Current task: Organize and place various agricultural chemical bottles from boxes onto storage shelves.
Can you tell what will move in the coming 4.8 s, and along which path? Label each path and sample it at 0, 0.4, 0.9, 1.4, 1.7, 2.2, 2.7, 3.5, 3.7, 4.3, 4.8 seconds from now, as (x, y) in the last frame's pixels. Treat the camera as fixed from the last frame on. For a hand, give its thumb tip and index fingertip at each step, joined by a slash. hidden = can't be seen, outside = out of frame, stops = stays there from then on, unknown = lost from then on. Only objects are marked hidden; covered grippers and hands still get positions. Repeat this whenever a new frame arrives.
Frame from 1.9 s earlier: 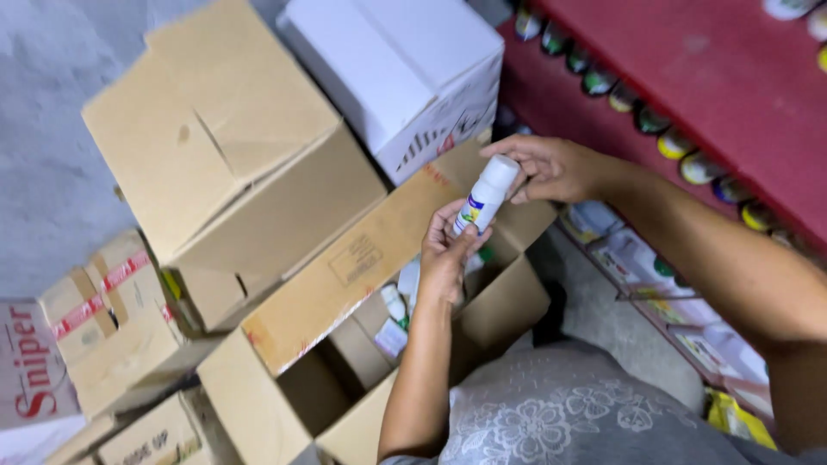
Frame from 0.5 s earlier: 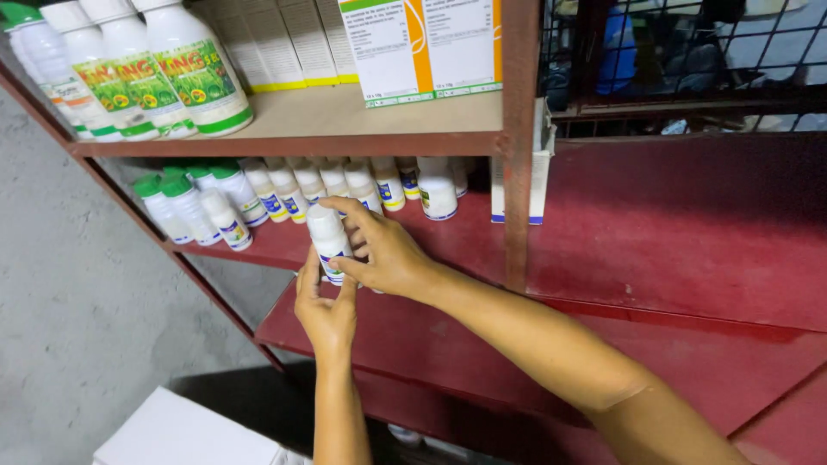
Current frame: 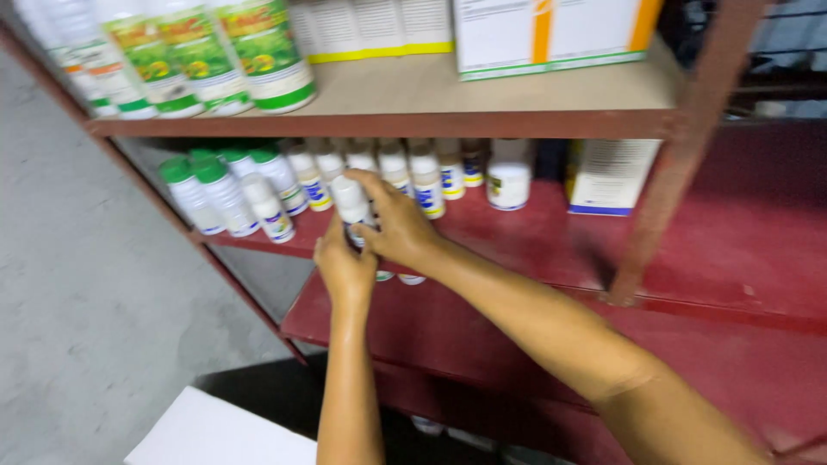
small white bottle with purple label: (353, 209) (338, 202) (325, 194) (320, 194) (318, 193) stops
left hand: (363, 235)/(342, 206) (344, 233)/(321, 209) (322, 218)/(280, 195) (317, 218)/(284, 198) (315, 219)/(282, 199) (309, 237)/(267, 224) (374, 431)/(339, 416) outside outside outside outside
right hand: (353, 230)/(348, 172) (339, 221)/(337, 168) (329, 209)/(322, 157) (322, 221)/(314, 158) (323, 224)/(313, 157) (321, 233)/(322, 160) (385, 430)/(367, 371) outside outside outside outside

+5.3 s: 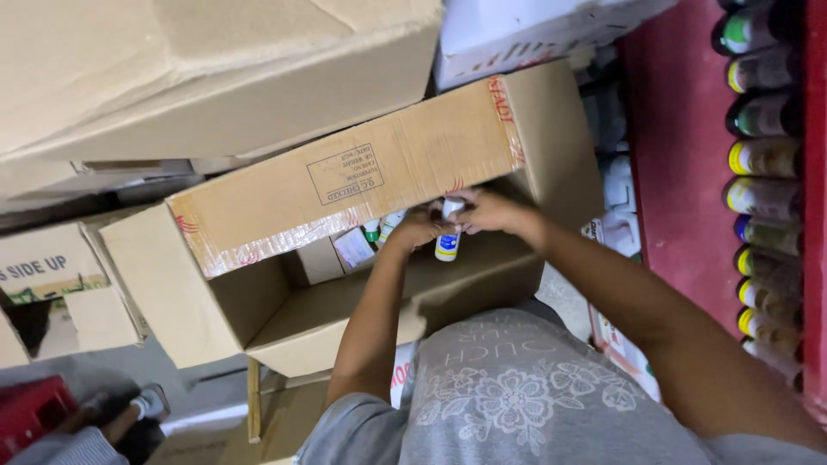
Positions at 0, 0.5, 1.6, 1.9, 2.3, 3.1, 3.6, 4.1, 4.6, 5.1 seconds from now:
white-capped bottle with blue and yellow label: (448, 230) (499, 226) hidden hidden hidden hidden hidden outside stops
left hand: (457, 232)/(448, 208) (473, 253)/(485, 221) unknown
right hand: (453, 220)/(448, 196) (513, 200)/(502, 167) unknown

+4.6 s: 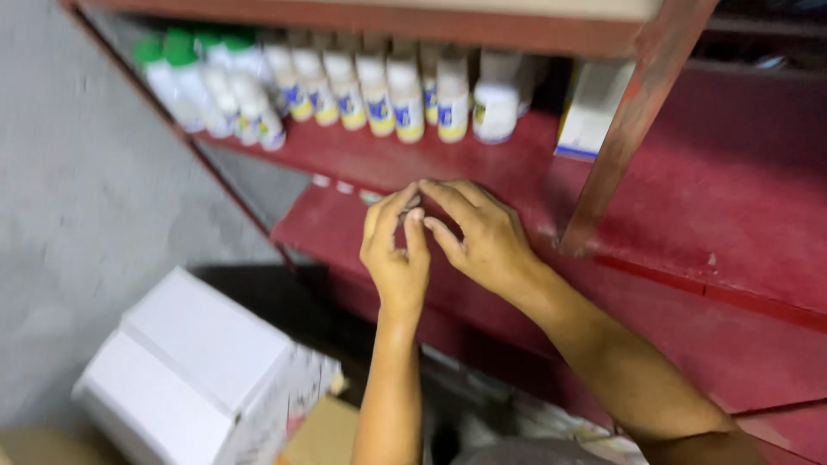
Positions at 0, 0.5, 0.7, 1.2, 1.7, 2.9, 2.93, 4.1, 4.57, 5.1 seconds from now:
small white bottle with green cap: hidden outside outside outside outside outside outside (330, 231) (313, 142) (290, 111)
left hand: (416, 210)/(413, 188) (361, 396)/(353, 381) (342, 453)/(328, 442) outside outside outside outside (347, 286)/(296, 251) (356, 192)/(294, 157) (324, 156)/(276, 126)
right hand: (431, 222)/(428, 179) (372, 397)/(358, 379) (348, 456)/(331, 443) outside outside outside outside (345, 232)/(323, 196) (314, 138)/(300, 94) (285, 104)/(276, 70)

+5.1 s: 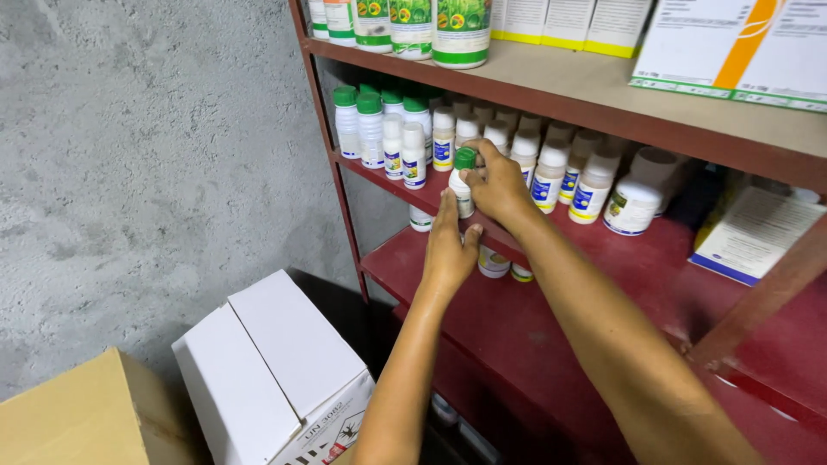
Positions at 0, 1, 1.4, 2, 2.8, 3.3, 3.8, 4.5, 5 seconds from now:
small white bottle with green cap: (463, 181) (443, 168) stops
left hand: (479, 226)/(447, 190) (453, 223)/(435, 187) (444, 240)/(427, 205) (432, 457)/(418, 429) outside outside outside outside outside
right hand: (463, 175)/(466, 147) (453, 198)/(453, 177) (450, 218)/(456, 193) (453, 457)/(452, 424) outside outside outside outside outside

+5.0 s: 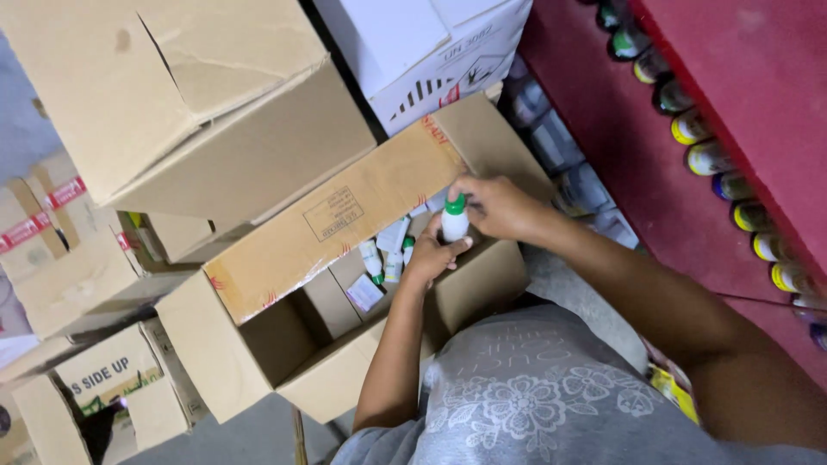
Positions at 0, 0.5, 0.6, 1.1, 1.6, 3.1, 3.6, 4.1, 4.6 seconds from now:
small white bottle with green cap: (455, 217) (653, 109) (730, 48) outside outside outside stops
left hand: (471, 241)/(457, 215) (667, 152)/(651, 115) (750, 100)/(730, 56) outside outside outside (803, 28)/outside (682, 178)/(686, 165) (485, 291)/(475, 284)
right hand: (466, 212)/(455, 197) (720, 92)/(704, 45) (819, 45)/outside outside outside outside outside (696, 176)/(712, 141) (510, 286)/(499, 265)

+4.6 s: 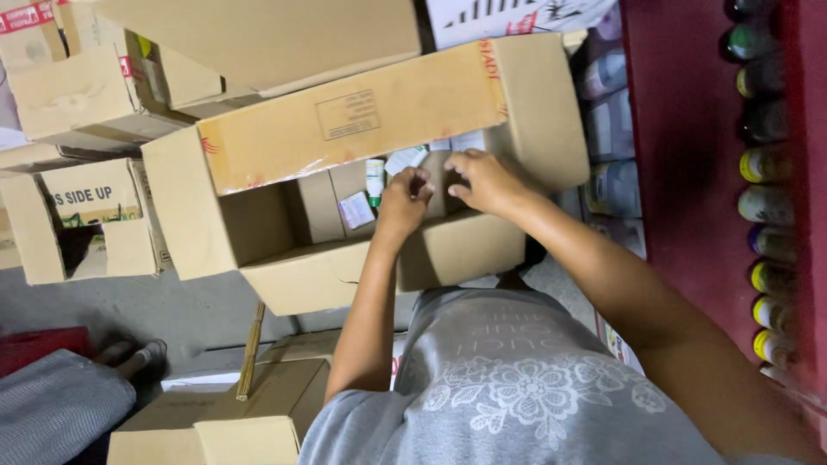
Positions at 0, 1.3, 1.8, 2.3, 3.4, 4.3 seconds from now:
small white bottle with green cap: (375, 181) hidden (443, 155) (541, 118) hidden outside
left hand: (431, 185)/(426, 175) (423, 181)/(425, 169) (422, 199)/(437, 169) (507, 146)/(537, 90) outside outside
right hand: (452, 186)/(451, 162) (406, 159)/(409, 149) (457, 190)/(445, 161) (527, 156)/(524, 111) outside outside

